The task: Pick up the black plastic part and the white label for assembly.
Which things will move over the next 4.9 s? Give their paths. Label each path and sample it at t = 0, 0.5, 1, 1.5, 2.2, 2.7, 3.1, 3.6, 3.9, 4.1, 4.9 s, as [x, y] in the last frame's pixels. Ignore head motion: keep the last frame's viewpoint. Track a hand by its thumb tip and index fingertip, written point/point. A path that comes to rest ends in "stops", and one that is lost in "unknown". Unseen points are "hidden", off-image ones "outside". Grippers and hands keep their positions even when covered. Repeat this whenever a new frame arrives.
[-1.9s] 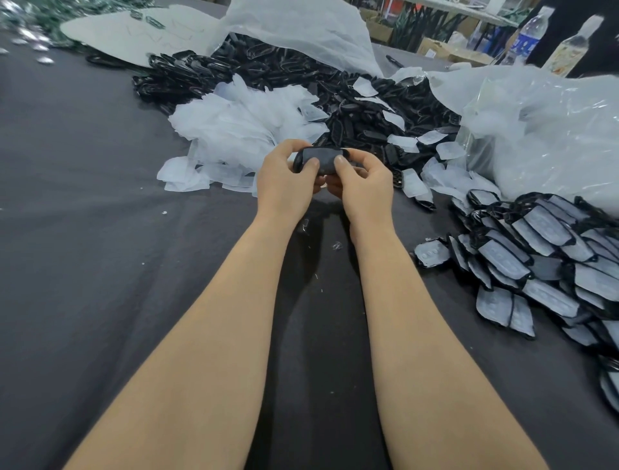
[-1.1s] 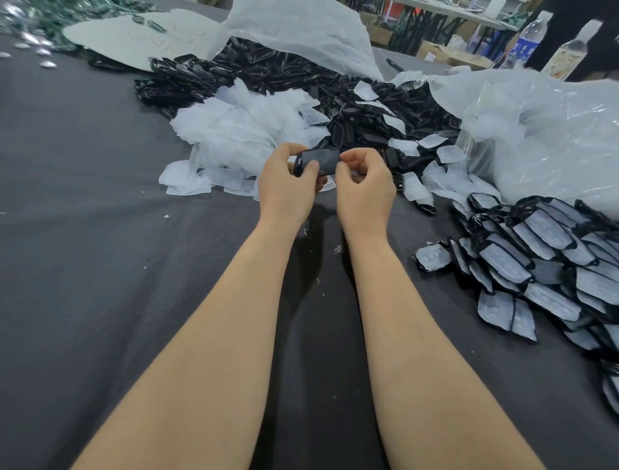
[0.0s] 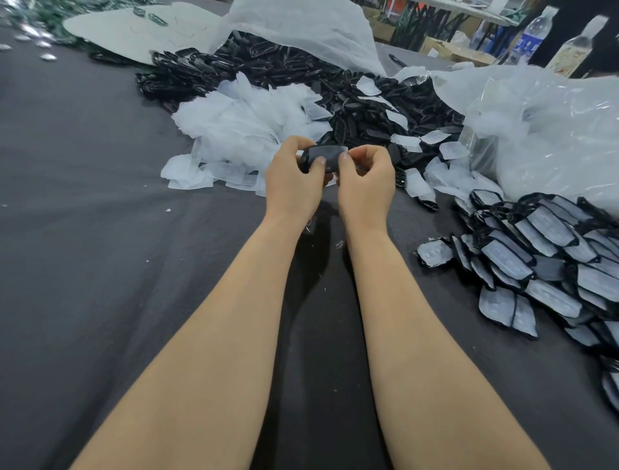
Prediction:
left hand: [318, 161]/[316, 148] [319, 159]/[323, 146] [323, 158]/[326, 151] [315, 157]/[317, 154] [314, 162]/[314, 154] [318, 168]/[321, 150] [310, 170]/[316, 151] [317, 168]/[320, 151] [315, 167]/[318, 153] [313, 165]/[314, 152] [314, 157]/[317, 150]
right hand: [344, 154]/[348, 154] [344, 159]/[350, 152] [333, 158]/[348, 153] [342, 161]/[343, 157] [332, 164]/[340, 155] [340, 164]/[348, 156] [337, 170]/[342, 156] [341, 165]/[346, 160] [336, 166]/[342, 159] [328, 168]/[339, 157] [334, 166]/[343, 160]

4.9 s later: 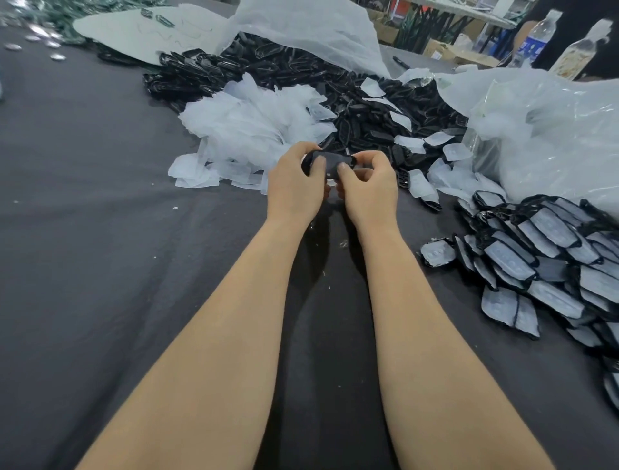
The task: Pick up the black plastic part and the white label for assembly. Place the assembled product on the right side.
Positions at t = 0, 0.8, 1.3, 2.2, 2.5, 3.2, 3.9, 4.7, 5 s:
black plastic part with white label: [329, 164] [546, 224] [541, 234] stops
black plastic oval frame: hidden hidden hidden hidden hidden [230, 65] [289, 131] [316, 154] [317, 152]
left hand: [320, 158]/[322, 150] [526, 201]/[503, 192] [446, 145]/[442, 143] [167, 80]/[171, 69] [168, 82]/[173, 76] [233, 51]/[229, 45] [269, 146]/[271, 137] [295, 152]/[303, 142] [298, 150]/[303, 141]
right hand: [339, 166]/[347, 160] [576, 220]/[576, 222] [472, 164]/[467, 156] [203, 100]/[198, 98] [198, 103]/[205, 103] [274, 54]/[252, 78] [333, 169]/[323, 163] [356, 164]/[364, 151] [354, 163]/[360, 155]

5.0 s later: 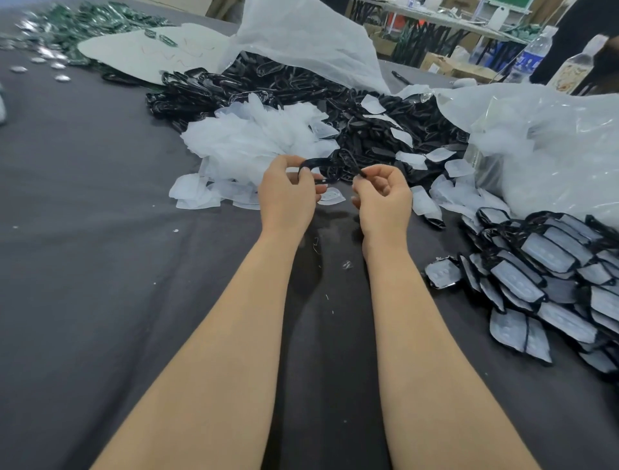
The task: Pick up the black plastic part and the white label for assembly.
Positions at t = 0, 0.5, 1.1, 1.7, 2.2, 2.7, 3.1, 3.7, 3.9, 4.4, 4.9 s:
black plastic oval frame: [318, 171] [325, 174] [329, 176] [293, 145] [306, 155] [256, 129] [269, 133] [290, 140] [291, 142] [282, 138] [282, 139]
black plastic insert: [347, 165] [333, 172] [332, 176] [297, 144] [311, 154] [261, 127] [274, 131] [295, 139] [296, 141] [287, 137] [287, 138]
translucent white label: [331, 197] [331, 197] [331, 197] [331, 197] [330, 189] [330, 187] [297, 207] hidden hidden hidden hidden
left hand: [299, 169]/[304, 161] [316, 172]/[313, 164] [316, 173]/[319, 165] [279, 149]/[278, 140] [291, 157]/[289, 147] [245, 139]/[240, 133] [258, 142]/[253, 137] [277, 146]/[274, 138] [279, 148]/[276, 140] [269, 147]/[267, 138] [269, 148]/[268, 139]
right hand: [355, 182]/[361, 174] [350, 184]/[338, 173] [344, 181]/[349, 174] [353, 176]/[352, 168] [338, 188]/[335, 186] [348, 190]/[348, 163] [284, 201]/[285, 191] [304, 193]/[295, 194] [292, 201]/[290, 193] [288, 205]/[286, 196] [295, 198]/[285, 190]

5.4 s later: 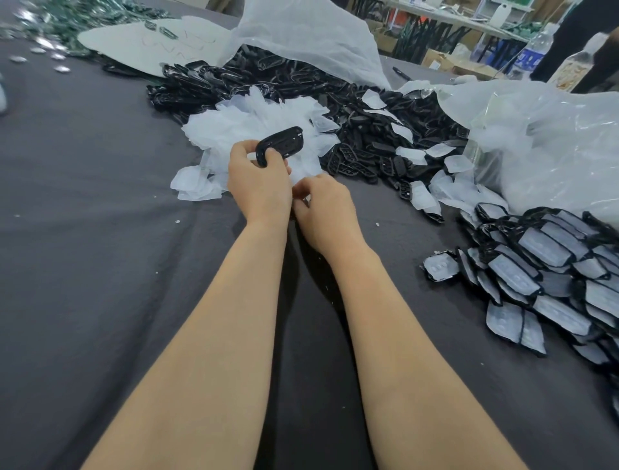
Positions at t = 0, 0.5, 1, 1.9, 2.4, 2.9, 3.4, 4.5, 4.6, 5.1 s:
black plastic oval frame: [280, 145] [282, 146] [299, 141] [287, 126] [286, 141] [323, 150] [333, 156] [333, 163] [332, 163] [335, 168]
black plastic insert: [283, 144] [286, 145] [304, 140] [292, 126] [291, 142] [325, 150] [335, 156] [335, 163] [334, 163] [336, 168]
translucent white label: hidden [333, 170] [341, 163] [322, 166] [353, 163] [339, 148] [337, 156] [336, 162] [335, 162] [337, 167]
left hand: [267, 151]/[265, 143] [271, 152]/[268, 144] [285, 143]/[285, 134] [268, 134]/[268, 125] [270, 142]/[268, 134] [313, 148]/[316, 137] [307, 150]/[324, 139] [328, 161]/[326, 149] [327, 160]/[326, 148] [325, 167]/[325, 158]
right hand: [295, 192]/[289, 191] [347, 180]/[340, 167] [352, 172]/[356, 164] [315, 165]/[318, 162] [368, 170]/[370, 168] [351, 155]/[356, 151] [355, 161]/[355, 158] [351, 160]/[346, 166] [350, 160]/[345, 165] [354, 163]/[350, 166]

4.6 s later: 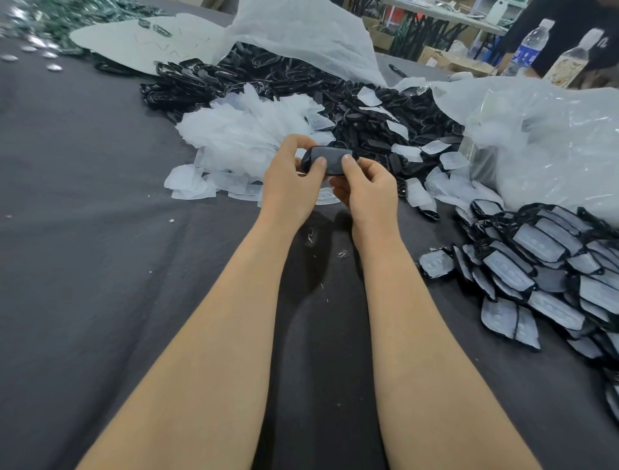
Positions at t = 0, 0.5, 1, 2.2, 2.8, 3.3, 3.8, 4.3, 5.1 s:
black plastic oval frame: [327, 161] [330, 166] [328, 165] [327, 162] [333, 168] [323, 168] [326, 172] [329, 175] [323, 167]
black plastic insert: [329, 161] [331, 166] [329, 165] [329, 162] [334, 168] [325, 169] [327, 173] [331, 175] [324, 167]
translucent white label: [330, 160] [332, 165] [329, 164] [330, 161] [335, 167] [326, 169] [327, 173] [332, 175] [325, 166]
left hand: [322, 158]/[320, 146] [320, 165]/[320, 156] [322, 165]/[317, 156] [313, 168]/[315, 149] [318, 171]/[325, 156] [310, 163]/[315, 158] [311, 162]/[317, 160] [313, 166]/[318, 163] [309, 168]/[312, 155]
right hand: [345, 158]/[340, 163] [349, 160]/[345, 164] [339, 163]/[338, 164] [339, 172]/[336, 166] [340, 167]/[345, 161] [337, 164]/[334, 159] [333, 165]/[336, 161] [347, 170]/[341, 164] [328, 173]/[332, 157]

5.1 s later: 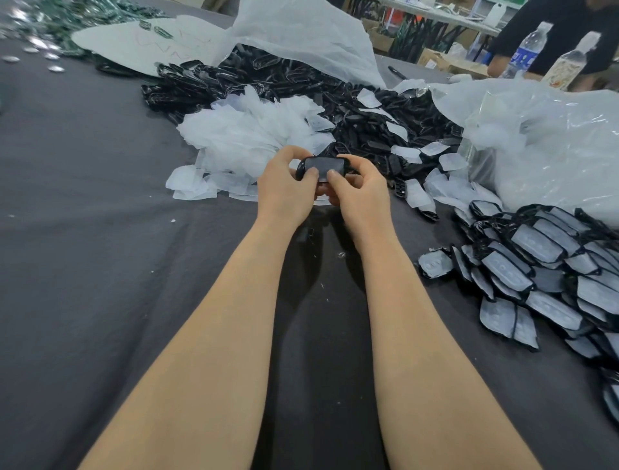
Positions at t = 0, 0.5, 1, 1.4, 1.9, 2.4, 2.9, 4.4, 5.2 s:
left hand: [309, 169]/[312, 156] [313, 171]/[316, 151] [314, 174]/[316, 153] [313, 168]/[313, 162] [321, 172]/[317, 168] [323, 173]/[322, 168] [318, 170]/[318, 163] [314, 169]/[315, 160] [322, 171]/[313, 160]
right hand: [328, 174]/[332, 158] [339, 175]/[338, 159] [341, 171]/[338, 163] [341, 170]/[335, 161] [348, 168]/[351, 165] [340, 169]/[347, 166] [340, 166]/[342, 161] [342, 164]/[338, 159] [337, 175]/[343, 163]

